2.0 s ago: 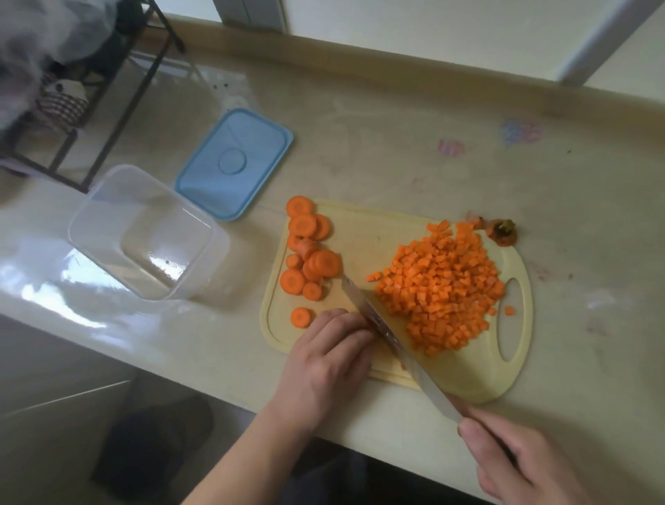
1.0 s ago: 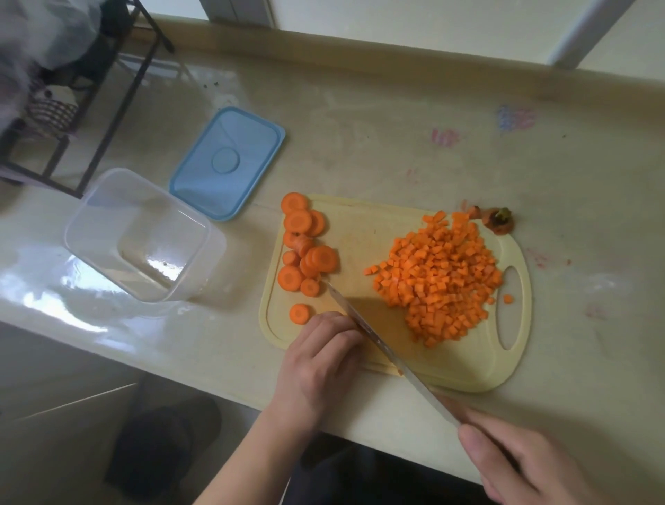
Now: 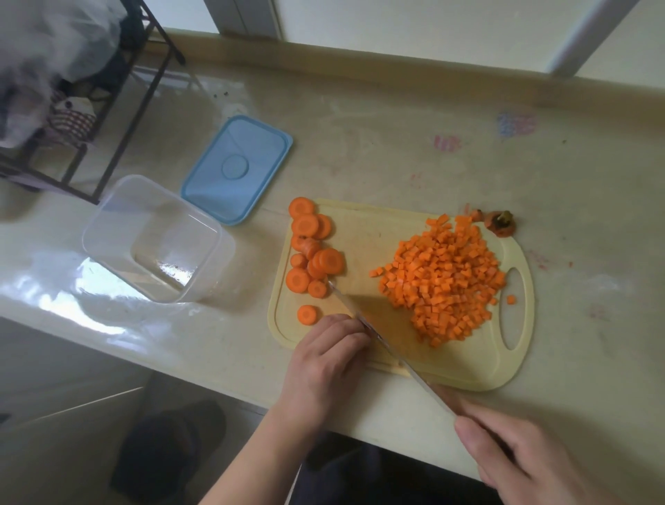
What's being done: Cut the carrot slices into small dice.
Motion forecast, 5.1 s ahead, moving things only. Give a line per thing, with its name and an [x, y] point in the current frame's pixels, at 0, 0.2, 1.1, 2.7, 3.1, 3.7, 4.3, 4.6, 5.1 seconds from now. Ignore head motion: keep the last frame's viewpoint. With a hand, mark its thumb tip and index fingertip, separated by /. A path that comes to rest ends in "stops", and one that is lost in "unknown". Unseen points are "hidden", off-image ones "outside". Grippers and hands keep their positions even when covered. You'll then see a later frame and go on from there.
steel cleaver: [408, 367] [417, 368] [427, 419] hidden hidden [432, 345] [426, 347] [434, 344] [432, 362]
small stack of carrot pieces: hidden [365, 326] [372, 366] hidden hidden [380, 321] stops
left hand: [361, 335]/[366, 334] [360, 333]/[363, 336] [372, 370]/[371, 356] unknown
right hand: [462, 440]/[420, 385] [495, 468]/[437, 391] [494, 462]/[476, 382] unknown

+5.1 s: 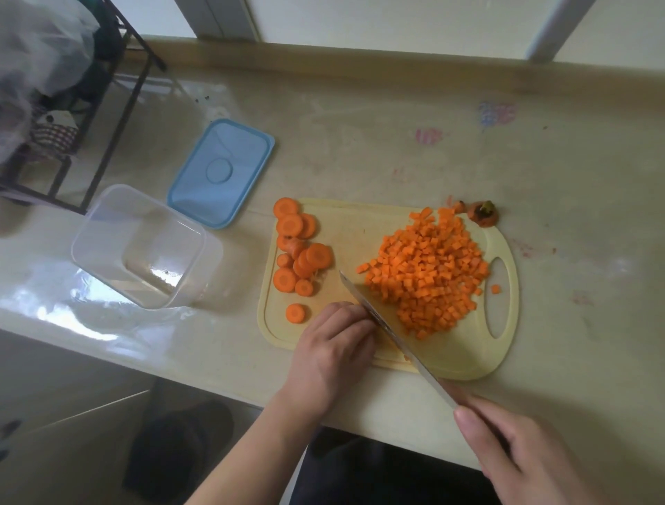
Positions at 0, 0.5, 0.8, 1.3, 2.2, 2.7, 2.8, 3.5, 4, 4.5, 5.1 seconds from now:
steel cleaver: [410, 355] [410, 349] [407, 365] [404, 336] [479, 340] [491, 355] [495, 351] [446, 314] [449, 264] [468, 261] [562, 242]
small stack of carrot pieces: [319, 256] [319, 256] [319, 256] [319, 256] [319, 256] [317, 254] [317, 253] [314, 249] [361, 328] stops
left hand: [369, 322]/[371, 319] [363, 324]/[361, 324] [360, 322]/[361, 321] [360, 312]/[370, 306] [424, 297]/[402, 303] [340, 260]/[330, 236] [324, 272]/[314, 245] [307, 257]/[312, 241] [352, 335]/[363, 324] [338, 287]/[344, 286] [395, 209]/[386, 204]
right hand: [455, 413]/[418, 375] [478, 413]/[432, 395] [475, 429]/[420, 385] [450, 404]/[414, 366] [520, 387]/[506, 366] [571, 408]/[530, 383] [582, 399]/[529, 383] [516, 416]/[512, 392] [504, 339]/[496, 322] [525, 331]/[509, 316] [608, 332]/[580, 316]

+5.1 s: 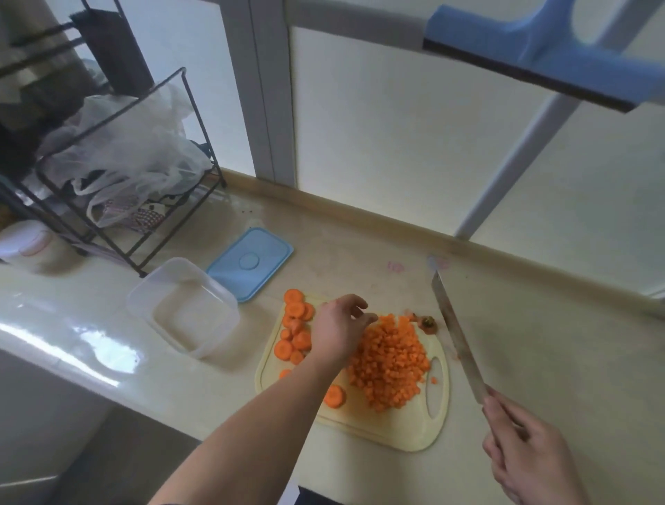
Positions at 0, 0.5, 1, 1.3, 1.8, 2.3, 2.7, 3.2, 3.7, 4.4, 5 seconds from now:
steel cleaver: [460, 342] [398, 380] [369, 387] [355, 393] [356, 399] [354, 403] [354, 402] [350, 397] [343, 399] [357, 446] [356, 456]
small stack of carrot pieces: [335, 396] [335, 396] [339, 392] [337, 390] hidden hidden hidden [329, 396] [332, 404] [337, 415] [334, 423]
left hand: [371, 310]/[365, 306] [328, 366]/[332, 361] [337, 402]/[337, 395] [340, 401]/[339, 394] [337, 399]/[340, 396] [334, 399]/[335, 396] [332, 400]/[332, 399] [331, 403]/[329, 402] [329, 405]/[330, 404] [335, 405]/[331, 390] [332, 423]/[326, 420]
right hand: [483, 397]/[470, 386] [434, 424]/[414, 417] [400, 424]/[387, 421] [387, 444]/[371, 417] [385, 438]/[367, 429] [388, 445]/[366, 418] [388, 443]/[365, 424] [381, 435]/[360, 422] [370, 435]/[355, 438] [397, 481]/[387, 453] [398, 489]/[390, 463]

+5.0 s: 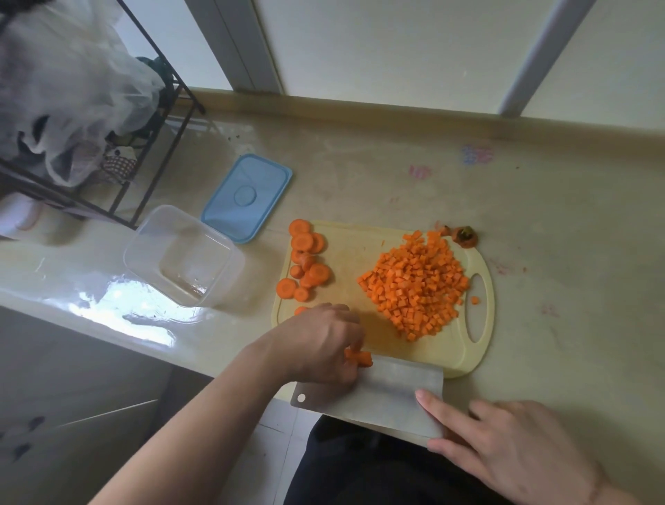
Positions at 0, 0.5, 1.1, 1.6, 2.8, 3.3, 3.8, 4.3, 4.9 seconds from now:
steel cleaver: [382, 394] [403, 405] [415, 339] [382, 329] [398, 351] [386, 343] [387, 330] [379, 340] [371, 356]
small stack of carrot pieces: [359, 358] [355, 323] [353, 327] [358, 321] hidden hidden [361, 321] [363, 322] [366, 324]
left hand: [354, 361]/[349, 356] [351, 321]/[356, 309] [355, 326]/[347, 318] [363, 326]/[354, 320] [363, 327]/[365, 322] [364, 327]/[365, 323] [361, 333]/[359, 326] [361, 332]/[361, 329] [317, 320]/[317, 319]
right hand: [430, 429]/[424, 396] [461, 447]/[448, 404] [454, 412]/[437, 377] [423, 378]/[401, 354] [438, 400]/[412, 373] [430, 392]/[405, 362] [428, 375]/[405, 356] [415, 382]/[396, 393] [422, 399]/[398, 389]

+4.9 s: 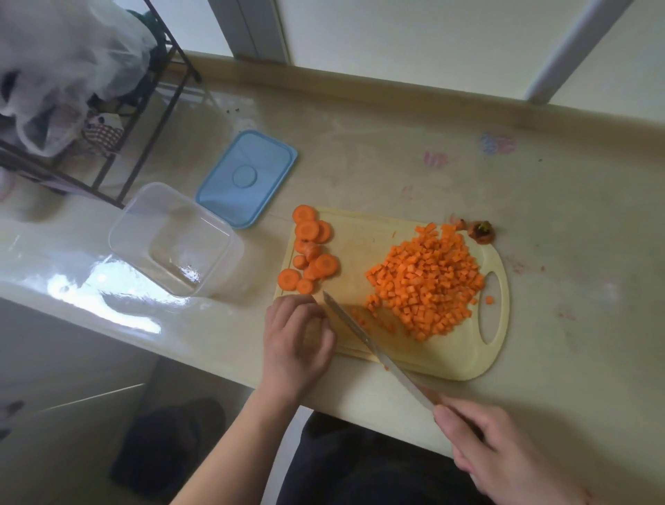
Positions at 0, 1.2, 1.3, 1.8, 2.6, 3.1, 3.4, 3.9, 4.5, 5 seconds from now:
steel cleaver: [384, 359] [397, 333] [401, 327] [395, 342] [388, 342] [384, 341] [381, 339] [403, 331] [472, 334] [474, 336]
small stack of carrot pieces: [326, 266] [344, 327] [352, 323] hidden hidden [359, 307] [359, 306] [388, 298] [427, 287] [362, 311]
left hand: [322, 315]/[321, 313] [352, 333]/[343, 314] [358, 328]/[350, 312] [362, 320]/[365, 316] [359, 322]/[360, 320] [353, 321]/[353, 323] [351, 320]/[353, 323] [337, 318]/[350, 324] [433, 297]/[416, 286] [348, 273]/[344, 273]
right hand: [442, 410]/[414, 396] [443, 377]/[421, 381] [447, 374]/[420, 366] [437, 398]/[408, 363] [432, 390]/[403, 375] [422, 386]/[412, 403] [419, 381]/[409, 414] [462, 397]/[435, 348] [508, 389]/[496, 346] [534, 393]/[511, 354]

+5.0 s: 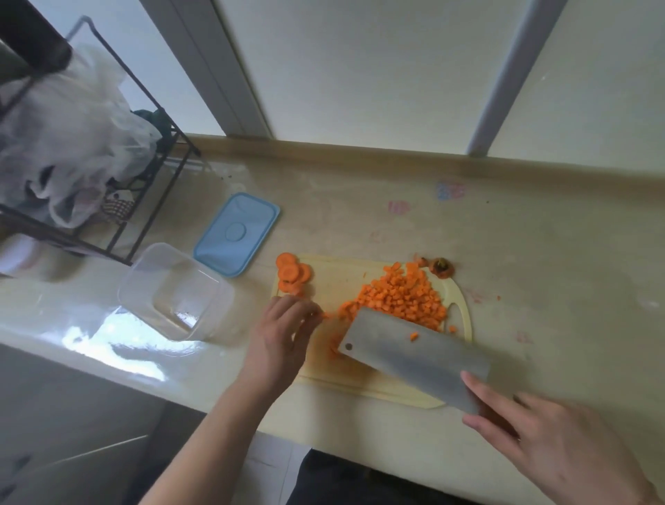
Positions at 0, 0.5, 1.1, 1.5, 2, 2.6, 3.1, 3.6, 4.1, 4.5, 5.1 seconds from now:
steel cleaver: [424, 362] [442, 342] [428, 346] [419, 358] [399, 353] [396, 343] [386, 337] [379, 319] [390, 317] [394, 314] [398, 314]
small stack of carrot pieces: [332, 346] [331, 347] [334, 346] [334, 345] [335, 343] [335, 341] [352, 342] [335, 341] [338, 343] [337, 336] [330, 343]
left hand: [317, 312]/[316, 312] [328, 334]/[328, 336] [330, 334]/[329, 336] [386, 340]/[381, 334] [312, 282]/[315, 275] [326, 349]/[332, 343] [332, 348]/[346, 336] [327, 354]/[337, 335] [332, 347]/[343, 335] [328, 343]/[331, 331] [325, 327]/[329, 330]
right hand: [471, 409]/[460, 377] [501, 392]/[493, 341] [472, 402]/[465, 347] [444, 399]/[437, 371] [447, 399]/[434, 358] [447, 388]/[435, 353] [436, 387]/[427, 356] [416, 382]/[407, 354] [434, 375]/[420, 349] [438, 374]/[424, 348] [444, 376]/[428, 345]

